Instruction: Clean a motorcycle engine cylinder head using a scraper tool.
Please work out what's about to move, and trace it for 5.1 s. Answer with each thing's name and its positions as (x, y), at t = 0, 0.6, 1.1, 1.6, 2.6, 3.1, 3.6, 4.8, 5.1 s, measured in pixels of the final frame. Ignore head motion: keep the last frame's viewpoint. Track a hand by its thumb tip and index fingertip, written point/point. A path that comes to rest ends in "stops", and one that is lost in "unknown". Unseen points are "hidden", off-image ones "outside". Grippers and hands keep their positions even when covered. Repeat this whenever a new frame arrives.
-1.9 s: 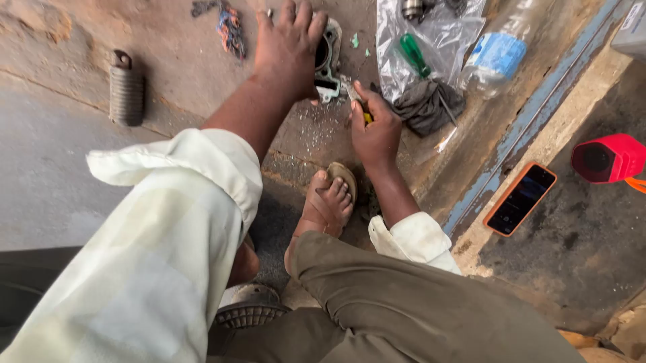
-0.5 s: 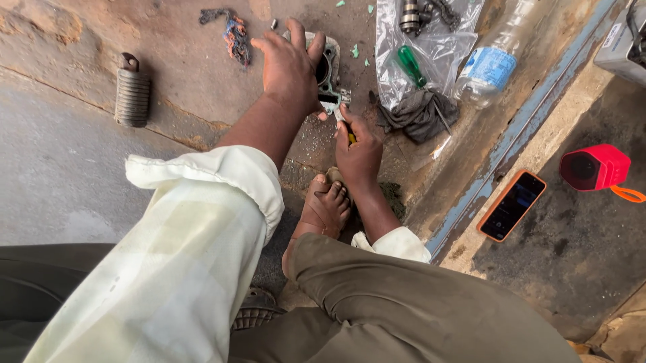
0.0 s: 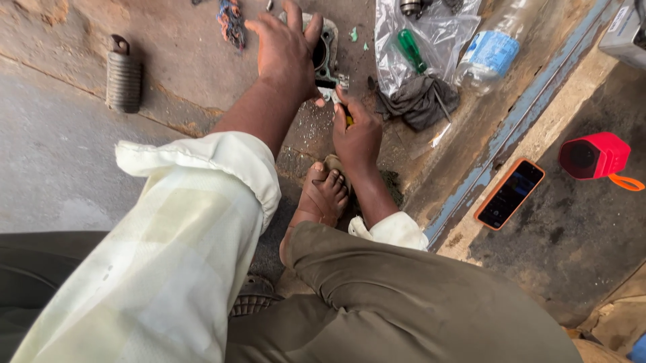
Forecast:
yellow utility knife: (347, 118) (347, 124) (375, 153) (413, 92) (400, 84) stops
right hand: (338, 109)/(340, 91) (341, 115)/(340, 97) (379, 104)/(367, 85) (350, 100)/(351, 96) (337, 99)/(339, 92) stops

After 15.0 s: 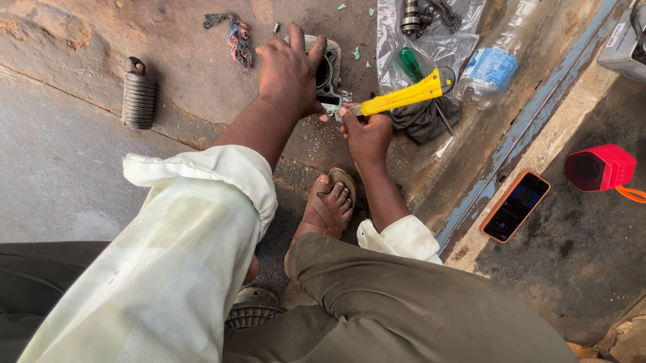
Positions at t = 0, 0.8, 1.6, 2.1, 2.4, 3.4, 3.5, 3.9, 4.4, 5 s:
yellow utility knife: (401, 97) (399, 111) (396, 113) (399, 100) (398, 98) (393, 108) stops

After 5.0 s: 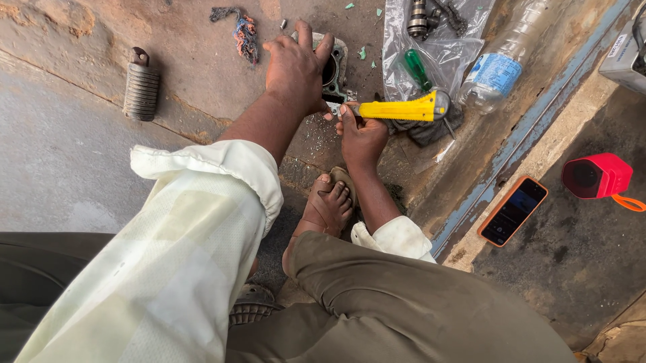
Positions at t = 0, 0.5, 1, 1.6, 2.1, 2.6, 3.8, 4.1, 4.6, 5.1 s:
yellow utility knife: (397, 110) (399, 106) (398, 105) (395, 109) (396, 106) (400, 102) (401, 106) (396, 105) (400, 98) (403, 98)

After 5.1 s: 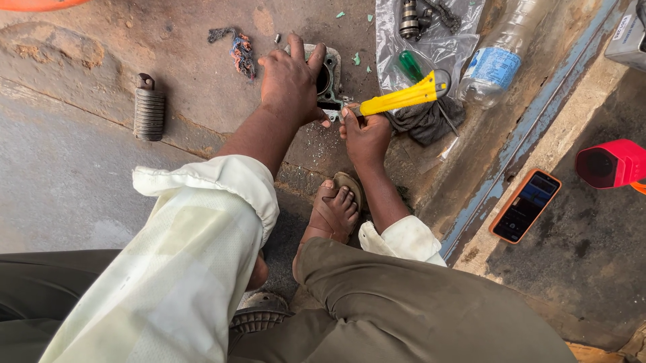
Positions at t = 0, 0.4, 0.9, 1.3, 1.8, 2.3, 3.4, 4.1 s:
yellow utility knife: (398, 99) (394, 92) (388, 81) (385, 81) (386, 80) (376, 88) (387, 91) (378, 102)

